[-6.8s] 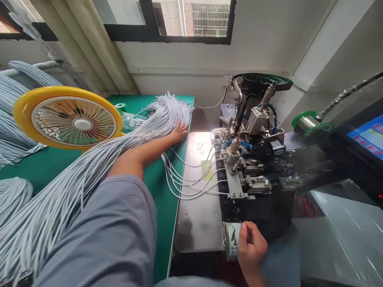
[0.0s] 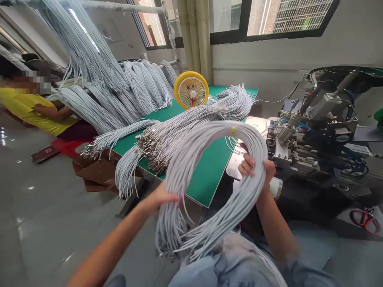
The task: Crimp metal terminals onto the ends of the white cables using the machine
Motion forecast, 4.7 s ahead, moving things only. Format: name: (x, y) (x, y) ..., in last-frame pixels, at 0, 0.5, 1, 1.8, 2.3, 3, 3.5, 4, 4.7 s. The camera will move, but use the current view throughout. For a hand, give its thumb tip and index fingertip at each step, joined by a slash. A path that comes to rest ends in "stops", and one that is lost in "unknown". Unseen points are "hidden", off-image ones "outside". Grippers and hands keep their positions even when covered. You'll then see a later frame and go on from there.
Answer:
white cable bundle with yellow tape: (232, 131) (213, 121) (216, 118) stops
single white cable: hidden hidden hidden hidden (234, 186) (244, 179) (285, 163) stops
left hand: (179, 197)/(189, 181) (191, 137)/(187, 121) (188, 120)/(191, 109) (190, 159)/(198, 152) (226, 144)/(226, 147) (294, 177)/(300, 185) (284, 163)/(283, 167) stops
right hand: (262, 155)/(245, 150) (211, 150)/(212, 144) (198, 167)/(199, 166) (203, 184)/(202, 183) (234, 183)/(230, 181) (249, 182)/(244, 181) (287, 162)/(288, 164) (285, 160)/(282, 160) (285, 162)/(283, 165)

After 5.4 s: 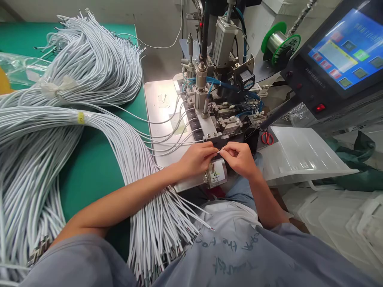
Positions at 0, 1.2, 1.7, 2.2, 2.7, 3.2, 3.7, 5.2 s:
single white cable: (218, 151) (217, 150) (215, 150) (214, 151) (213, 150) (212, 152) (212, 152) (209, 146)
left hand: (216, 153)/(219, 157) (218, 155)/(218, 159) (208, 155)/(214, 156) (204, 158)/(213, 152) (206, 157)/(211, 153) (202, 159)/(202, 160) (199, 161)/(200, 163) (207, 155)/(203, 160)
right hand: (220, 151)/(223, 159) (220, 148)/(217, 152) (218, 150)/(218, 151) (217, 149)/(218, 151) (216, 149)/(217, 151) (215, 147)/(219, 153) (218, 153)/(211, 150) (180, 202)/(181, 202)

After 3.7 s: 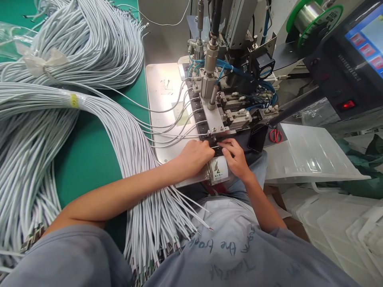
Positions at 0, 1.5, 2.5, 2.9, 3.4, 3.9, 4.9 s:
single white cable: (215, 147) (212, 143) (188, 127) stops
single white cable: hidden (177, 191) (228, 150) (224, 150) (228, 149) (222, 146) (219, 145)
left hand: (202, 156)/(202, 158) (210, 150)/(206, 155) (227, 153)/(228, 156) (222, 151)/(225, 156) (221, 153)/(225, 157) (220, 151)/(220, 155) (209, 153)/(215, 151)
right hand: (223, 148)/(215, 145) (179, 198)/(180, 197) (230, 149)/(226, 149) (227, 149)/(223, 156) (228, 152)/(225, 155) (224, 145)/(220, 147) (222, 144)/(222, 147)

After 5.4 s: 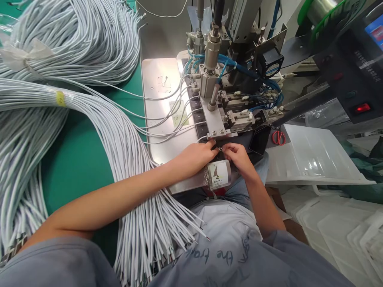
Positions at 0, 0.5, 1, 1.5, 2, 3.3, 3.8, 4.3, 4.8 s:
single white cable: (220, 149) (217, 148) (204, 138) (165, 162) (188, 134) stops
single white cable: hidden hidden hidden (180, 203) (225, 159) (223, 156) (224, 154) (221, 149) (220, 148)
left hand: (207, 157)/(215, 153) (207, 157)/(210, 155) (195, 149)/(199, 147) (206, 158)/(206, 158) (219, 154)/(223, 154) (215, 153)/(221, 156) (216, 156)/(219, 157) (208, 157)/(220, 149) (208, 158)/(219, 149)
right hand: (222, 148)/(222, 150) (220, 146)/(223, 152) (220, 172)/(218, 179) (190, 202)/(185, 207) (228, 153)/(229, 150) (226, 150)/(226, 160) (226, 148)/(223, 154) (223, 148)/(222, 151) (222, 148)/(222, 150)

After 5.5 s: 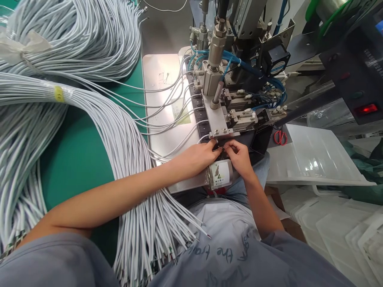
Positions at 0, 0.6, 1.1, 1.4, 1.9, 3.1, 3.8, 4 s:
single white cable: (221, 148) (217, 148) (166, 156) (191, 135) stops
single white cable: hidden hidden (183, 204) (199, 194) (233, 156) (227, 156) (222, 147) (221, 148)
left hand: (209, 157)/(219, 150) (202, 155)/(202, 158) (201, 149)/(205, 148) (233, 177)/(230, 178) (229, 159)/(231, 162) (223, 158)/(222, 161) (209, 155)/(218, 150) (209, 156)/(218, 149)
right hand: (224, 146)/(224, 149) (229, 143)/(230, 149) (185, 205)/(183, 212) (205, 196)/(202, 199) (232, 156)/(231, 153) (231, 150)/(227, 157) (223, 146)/(224, 150) (224, 145)/(224, 149)

